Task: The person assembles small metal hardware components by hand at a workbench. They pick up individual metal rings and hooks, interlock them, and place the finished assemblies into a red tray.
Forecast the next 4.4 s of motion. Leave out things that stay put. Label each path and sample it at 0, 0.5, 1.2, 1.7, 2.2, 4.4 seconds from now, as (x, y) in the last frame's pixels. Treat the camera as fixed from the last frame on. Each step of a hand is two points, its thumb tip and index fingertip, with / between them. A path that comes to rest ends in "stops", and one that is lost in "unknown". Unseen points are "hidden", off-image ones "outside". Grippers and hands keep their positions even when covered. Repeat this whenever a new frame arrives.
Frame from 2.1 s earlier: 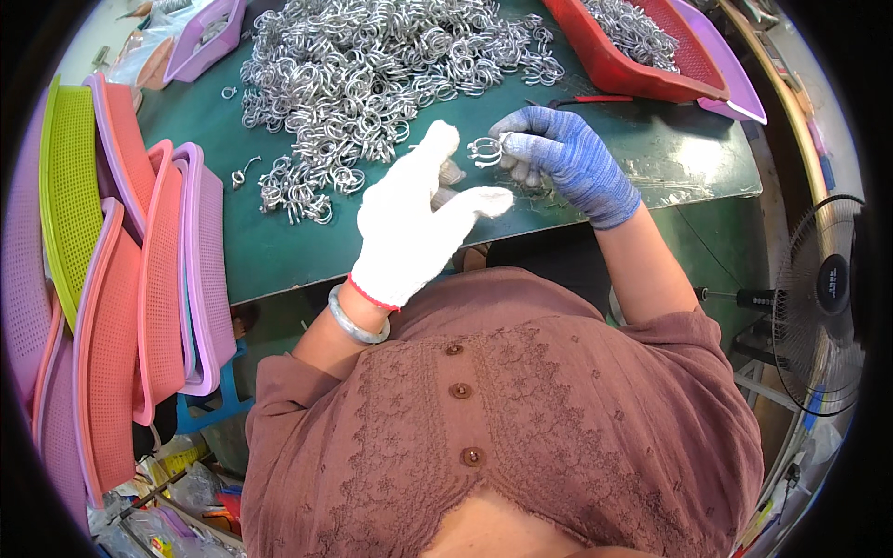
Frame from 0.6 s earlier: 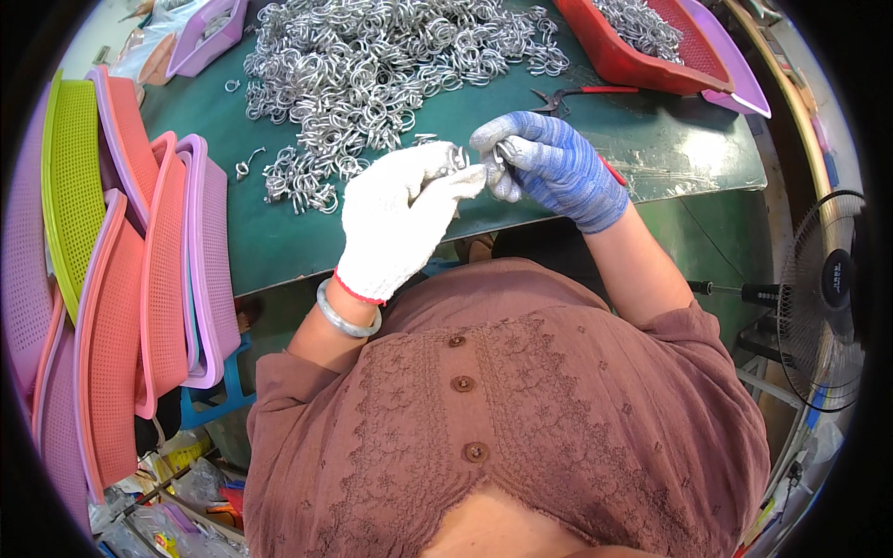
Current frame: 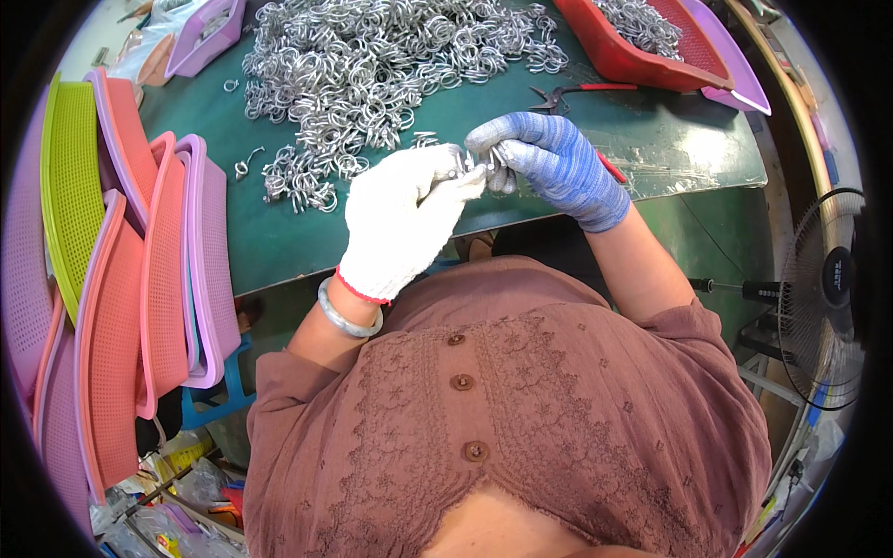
small bunch of metal ring hooks: (476, 160) (476, 164) (480, 171) (485, 176) (486, 180) hidden
left hand: (466, 183)/(459, 161) (469, 184)/(461, 175) (476, 187)/(473, 177) (471, 195)/(472, 179) (492, 191)/(474, 198) (420, 182)/(405, 156)
right hand: (501, 153)/(469, 147) (503, 153)/(467, 150) (504, 164)/(474, 154) (500, 172)/(469, 154) (499, 178)/(484, 170) (463, 146)/(459, 136)

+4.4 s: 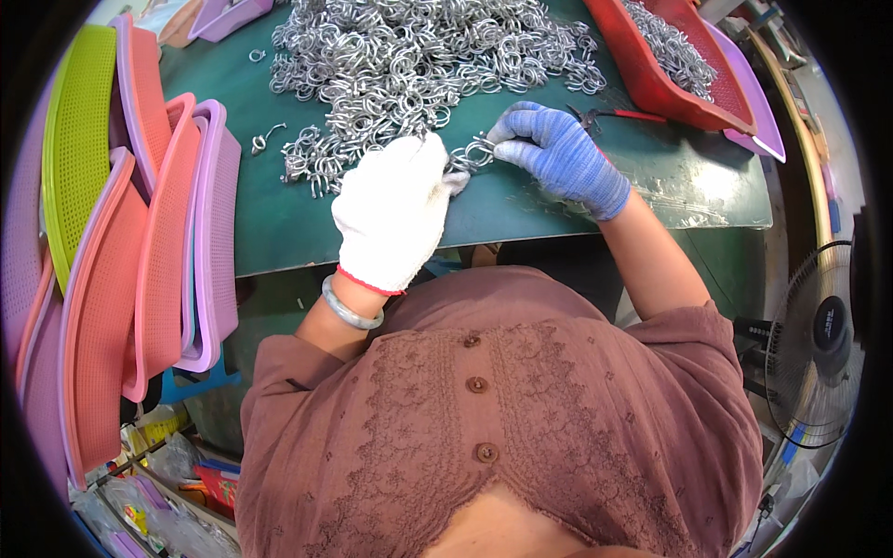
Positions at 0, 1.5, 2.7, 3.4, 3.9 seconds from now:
tangled cluster of metal ring hooks: (456, 162) (456, 162) (456, 162) (503, 161) (515, 128)
left hand: (449, 183)/(439, 154) (509, 180)/(495, 147) (476, 195)/(470, 147) (504, 190)/(484, 151) (476, 100)/(504, 135)
right hand: (496, 152)/(493, 142) (516, 171)/(493, 152) (579, 99)/(584, 67) (523, 155)/(508, 142) (524, 133)/(509, 99)

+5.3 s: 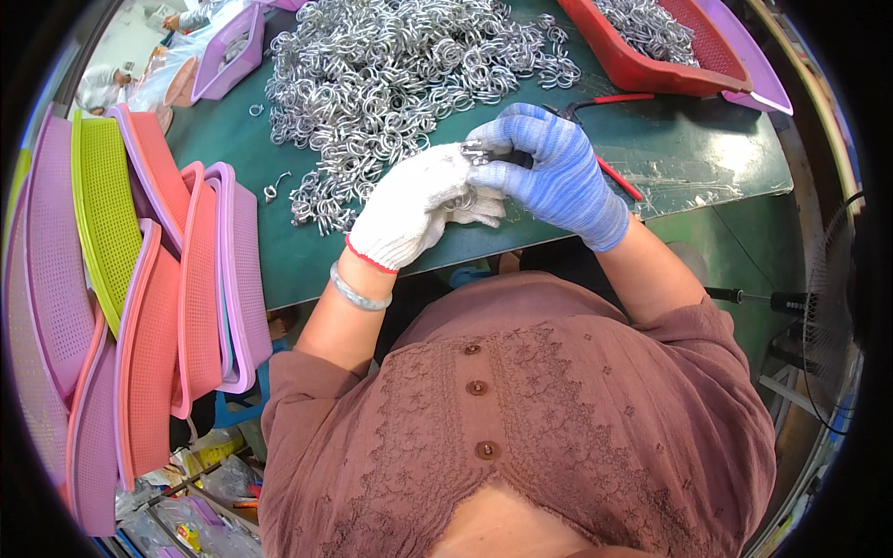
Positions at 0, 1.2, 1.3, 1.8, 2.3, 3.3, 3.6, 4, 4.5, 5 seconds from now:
tangled cluster of metal ring hooks: (472, 159) (486, 153) (487, 154) (492, 156) (490, 151) (482, 150) (482, 148) (493, 146) (494, 150) (493, 156)
left hand: (467, 168)/(490, 159) (493, 197)/(503, 162) (494, 199)/(506, 166) (494, 197)/(500, 155) (488, 187)/(480, 131) (441, 131)/(491, 139) (438, 140)/(482, 143) (461, 180)/(461, 129) (473, 192)/(479, 150) (459, 197)/(468, 145)
right hand: (475, 173)/(473, 142) (517, 154)/(500, 134) (517, 155)/(502, 136) (525, 146)/(507, 130) (521, 136)/(504, 123) (513, 125)/(480, 118) (515, 126)/(482, 114) (519, 133)/(491, 96) (519, 140)/(495, 94) (529, 157)/(497, 134)

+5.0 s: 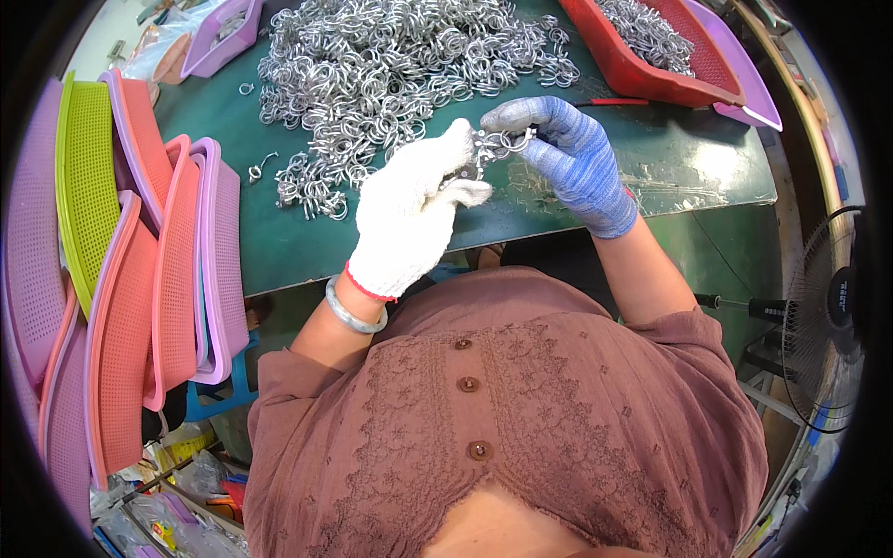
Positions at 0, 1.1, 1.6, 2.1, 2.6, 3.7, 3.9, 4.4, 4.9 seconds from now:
tangled cluster of metal ring hooks: (493, 145) (490, 155) (488, 152) (475, 165) (487, 159) (476, 164) (475, 165) (463, 160) (462, 149)
left hand: (454, 185)/(469, 132) (447, 187)/(472, 143) (461, 188)/(475, 136) (456, 187)/(457, 132) (454, 179)/(458, 135) (455, 186)/(455, 146) (436, 187)/(447, 141) (441, 168)/(448, 139) (421, 139)/(449, 135)
right hand: (527, 150)/(498, 125) (494, 175)/(481, 132) (498, 159)/(484, 121) (502, 164)/(478, 128) (494, 178)/(475, 138) (498, 158)/(482, 149) (497, 163)/(484, 152) (490, 165)/(476, 159) (488, 144)/(466, 134)

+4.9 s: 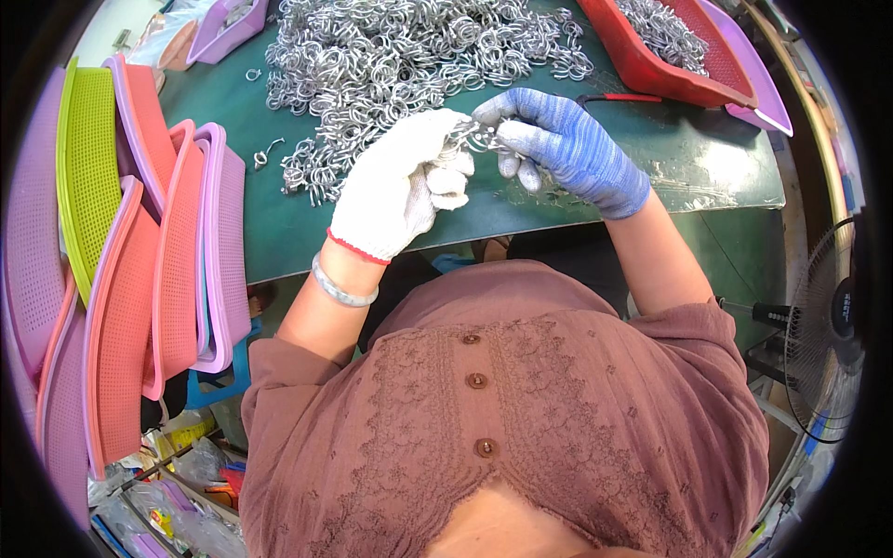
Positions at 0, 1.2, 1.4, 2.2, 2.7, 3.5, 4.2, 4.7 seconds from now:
left hand: (433, 126)/(462, 123) (438, 116)/(468, 125) (442, 117)/(472, 120) (450, 129)/(478, 127) (451, 134)/(469, 135) (443, 132)/(471, 123) (424, 117)/(465, 127) (448, 139)/(476, 130)
right hand: (501, 134)/(478, 123) (499, 138)/(469, 118) (498, 141)/(466, 116) (507, 154)/(475, 125) (516, 162)/(479, 130) (507, 142)/(484, 114) (504, 133)/(483, 125) (501, 149)/(483, 123)

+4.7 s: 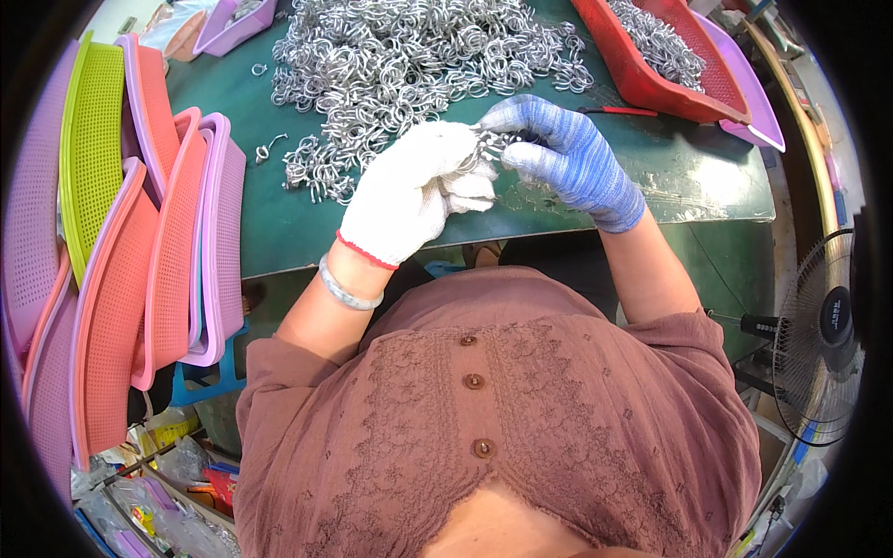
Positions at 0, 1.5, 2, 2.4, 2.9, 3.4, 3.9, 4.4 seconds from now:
tangled cluster of metal ring hooks: (487, 146) (480, 152) (483, 154) (482, 156) (474, 153) (477, 146) (468, 150) (472, 153)
left hand: (453, 141)/(479, 135) (458, 171)/(474, 134) (463, 171)/(477, 141) (464, 172)/(483, 143) (475, 176)/(488, 142) (449, 159)/(477, 143) (431, 142)/(470, 148) (433, 130)/(472, 154)
right hand: (503, 153)/(487, 128) (502, 161)/(486, 129) (504, 159)/(488, 134) (503, 161)/(491, 137) (506, 144)/(473, 120) (503, 147)/(469, 121) (494, 148)/(469, 136) (496, 149)/(477, 146)

